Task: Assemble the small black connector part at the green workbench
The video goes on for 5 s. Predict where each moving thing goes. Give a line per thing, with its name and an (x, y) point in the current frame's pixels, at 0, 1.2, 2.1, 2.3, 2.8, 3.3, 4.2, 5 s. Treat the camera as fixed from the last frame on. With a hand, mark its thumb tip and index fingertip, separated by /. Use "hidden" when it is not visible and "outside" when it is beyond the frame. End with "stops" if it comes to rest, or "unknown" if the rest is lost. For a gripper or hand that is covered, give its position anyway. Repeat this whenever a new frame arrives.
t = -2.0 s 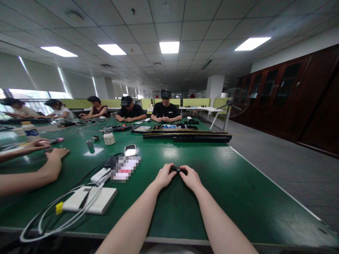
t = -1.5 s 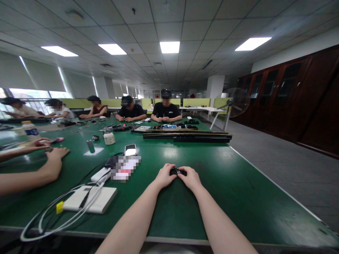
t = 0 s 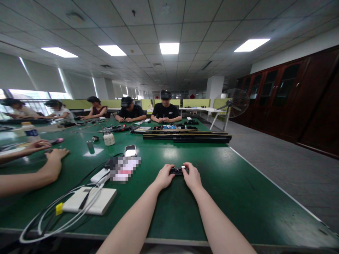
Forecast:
small silver and black insert: (183, 167) (192, 163) (190, 163) (185, 167) (181, 169) (178, 172) stops
right hand: (184, 169)/(183, 165) (192, 164)/(191, 160) (190, 165)/(189, 161) (185, 167)/(185, 165) (178, 170)/(177, 166) (178, 174)/(176, 171) (180, 172)/(179, 168) (182, 171)/(179, 167)

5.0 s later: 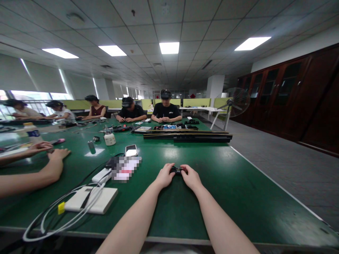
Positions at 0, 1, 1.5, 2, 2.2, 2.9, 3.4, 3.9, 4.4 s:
small silver and black insert: (179, 170) (179, 170) (178, 170) (179, 171) (179, 171) (179, 171) (182, 168) (186, 167) (190, 165)
right hand: (183, 171)/(180, 167) (180, 170)/(179, 168) (179, 173)/(179, 168) (180, 174)/(179, 169) (180, 174)/(179, 170) (180, 173)/(179, 170) (182, 170)/(180, 167) (186, 168)/(184, 164) (190, 167)/(189, 163)

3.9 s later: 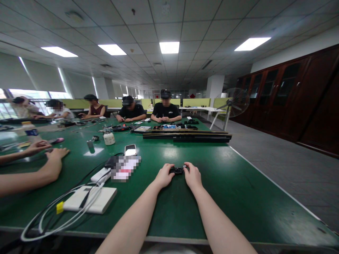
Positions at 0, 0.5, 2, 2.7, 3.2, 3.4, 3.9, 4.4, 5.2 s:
small silver and black insert: (185, 167) (189, 164) (179, 168) hidden hidden hidden (178, 171) stops
right hand: (186, 168)/(184, 164) (189, 166)/(188, 162) (179, 169)/(178, 167) (180, 174)/(178, 171) (180, 173)/(178, 170) stops

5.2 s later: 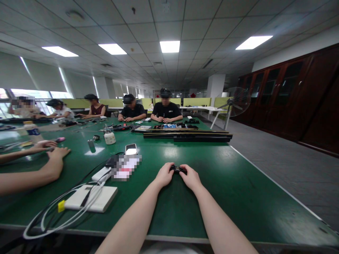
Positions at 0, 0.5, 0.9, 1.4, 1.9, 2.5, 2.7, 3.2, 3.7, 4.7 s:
small silver and black insert: (177, 170) (178, 170) (178, 171) (179, 170) (179, 170) (179, 170) (179, 170) (180, 170) (182, 167) (191, 162)
right hand: (181, 173)/(179, 167) (182, 174)/(179, 167) (180, 174)/(178, 168) (180, 174)/(179, 169) (180, 173)/(179, 169) (180, 173)/(178, 169) (180, 172)/(178, 169) (180, 172)/(178, 169) (183, 169)/(180, 166) (191, 163)/(190, 160)

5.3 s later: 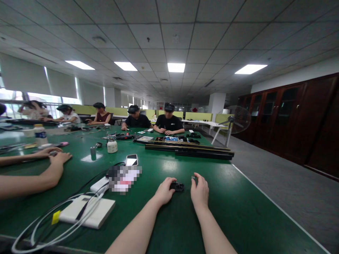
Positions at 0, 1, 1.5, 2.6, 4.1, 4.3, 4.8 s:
small silver and black insert: (193, 177) (179, 187) stops
right hand: (194, 179)/(194, 174) (180, 191)/(179, 188) (181, 191)/(179, 188) (187, 192)/(181, 184) stops

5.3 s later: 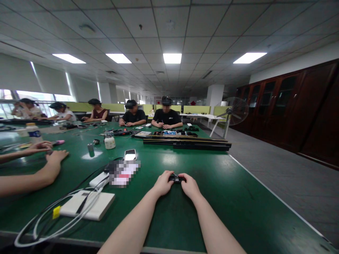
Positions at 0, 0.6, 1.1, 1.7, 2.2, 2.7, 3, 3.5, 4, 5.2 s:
small silver and black insert: (177, 179) (177, 179) (177, 179) (178, 179) (178, 179) (182, 175) (185, 172) (189, 171) (191, 170) (189, 172)
right hand: (183, 182)/(177, 176) (183, 182)/(178, 176) (179, 183)/(177, 177) (178, 183)/(177, 178) (178, 181)/(177, 178) (182, 177)/(180, 173) (185, 175)/(183, 170) (189, 172)/(188, 167) (191, 171)/(189, 166) (188, 174)/(188, 168)

